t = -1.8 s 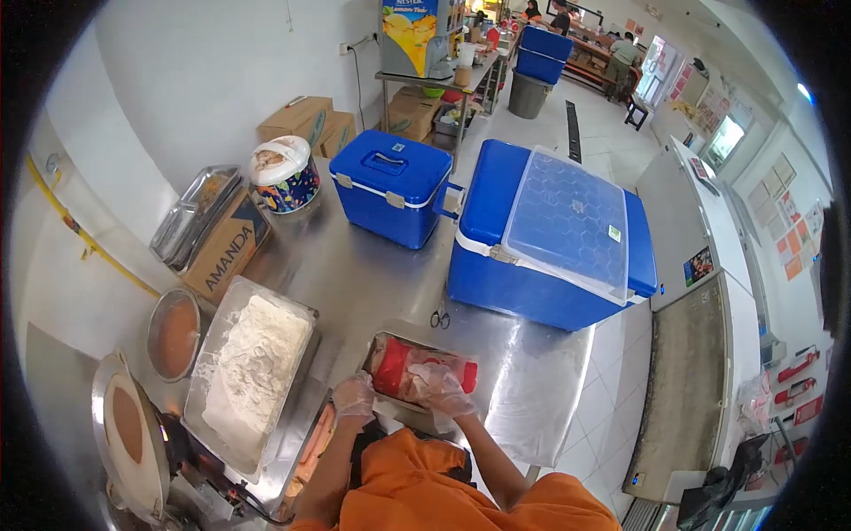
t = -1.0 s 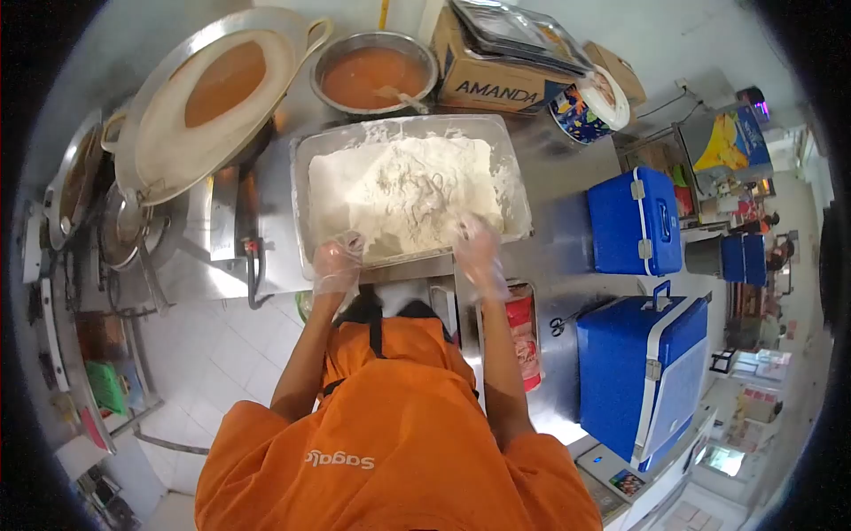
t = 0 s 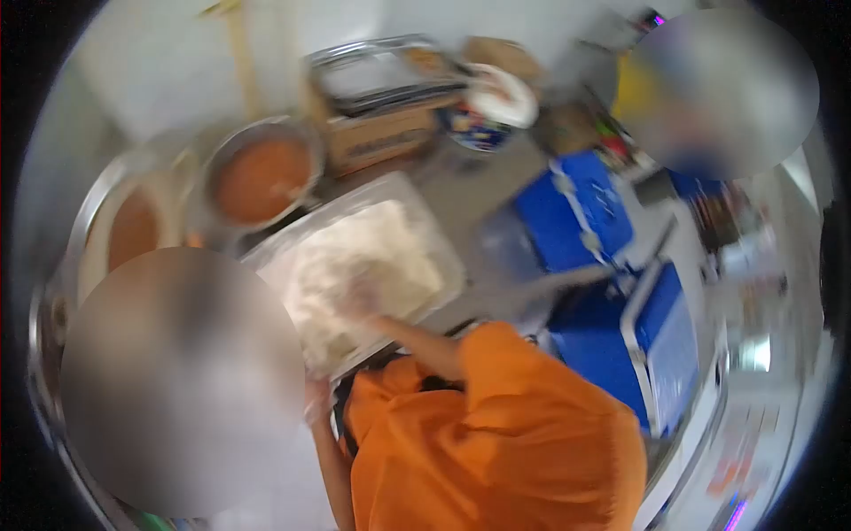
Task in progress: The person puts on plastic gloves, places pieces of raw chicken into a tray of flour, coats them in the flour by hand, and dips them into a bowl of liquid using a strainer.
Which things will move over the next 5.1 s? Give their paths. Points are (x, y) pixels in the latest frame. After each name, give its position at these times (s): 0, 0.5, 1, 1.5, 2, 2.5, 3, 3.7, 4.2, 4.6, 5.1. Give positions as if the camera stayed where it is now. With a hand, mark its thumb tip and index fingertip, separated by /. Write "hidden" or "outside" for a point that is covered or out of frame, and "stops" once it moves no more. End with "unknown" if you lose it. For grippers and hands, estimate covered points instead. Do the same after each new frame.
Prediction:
flour-coated chicken piece: hidden hidden (339, 264) (273, 201) (258, 160) (258, 163) hidden hidden hidden hidden hidden
flour-coated chicken piece: hidden hidden hidden hidden hidden hidden hidden hidden (335, 301) (353, 289) (358, 277)
left hand: (316, 365)/(304, 356) (308, 356)/(304, 361) (308, 356)/(308, 365) (304, 357)/(308, 368) (312, 358)/(311, 368) (338, 285)/(331, 273) (330, 301)/(322, 293) (319, 350)/(313, 346) (323, 354)/(319, 356) stops
right hand: (336, 292)/(344, 277) (329, 285)/(332, 262) (338, 273)/(333, 258) (275, 211)/(270, 203) (258, 150)/(253, 141) (364, 310)/(356, 296) (339, 301)/(337, 276) (346, 307)/(342, 287) (336, 308)/(330, 288) (355, 305)/(347, 281) (360, 295)/(352, 278)

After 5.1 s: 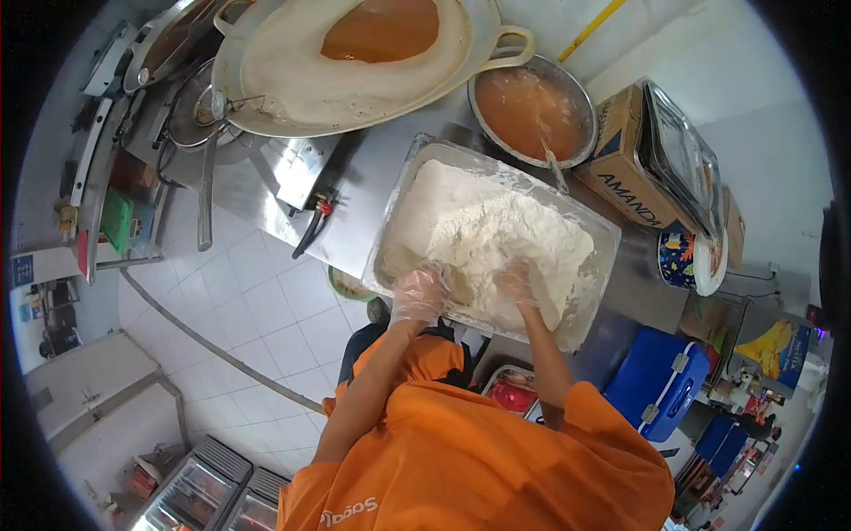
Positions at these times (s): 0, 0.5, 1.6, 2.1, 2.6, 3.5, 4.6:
flour-coated chicken piece: (509, 255) (542, 255) (541, 103) stops
left hand: (438, 283)/(432, 279) (441, 273)/(437, 265) (441, 270)/(431, 261) (450, 265)/(432, 263) (454, 280)/(447, 275) (495, 254)/(500, 222) (440, 253)/(435, 244)
right hand: (499, 269)/(506, 252) (546, 237)/(544, 221) (525, 235)/(541, 219) (505, 258)/(514, 245) (491, 290)/(495, 290) (515, 278)/(522, 264) (543, 280)/(545, 267)

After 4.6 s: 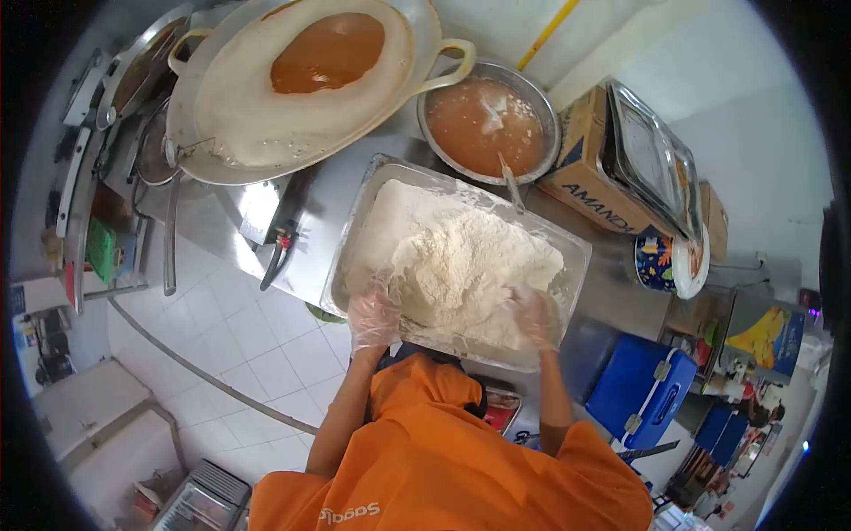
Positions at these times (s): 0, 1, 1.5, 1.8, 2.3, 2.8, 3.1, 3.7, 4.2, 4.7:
metal strainer with long handle: (509, 178) (509, 178) (513, 174) (508, 144) (505, 144) (511, 157) (510, 151) (501, 171) (504, 168) (495, 182)
left hand: (393, 284)/(388, 275) (390, 282)/(383, 272) (391, 289)/(385, 283) (397, 283)/(388, 280) (398, 285)/(386, 285) (394, 286)/(385, 291) (398, 287)/(386, 290) (406, 325)/(404, 305) (417, 306)/(402, 297) (418, 302)/(397, 305)
right hand: (505, 301)/(507, 288) (493, 107)/(492, 107) (502, 166)/(511, 165) (507, 144)/(503, 157) (515, 156)/(504, 165) (515, 165)/(504, 172) (513, 159)/(502, 165) (503, 179)/(495, 191) (499, 175)/(495, 187) (489, 186)/(483, 201)

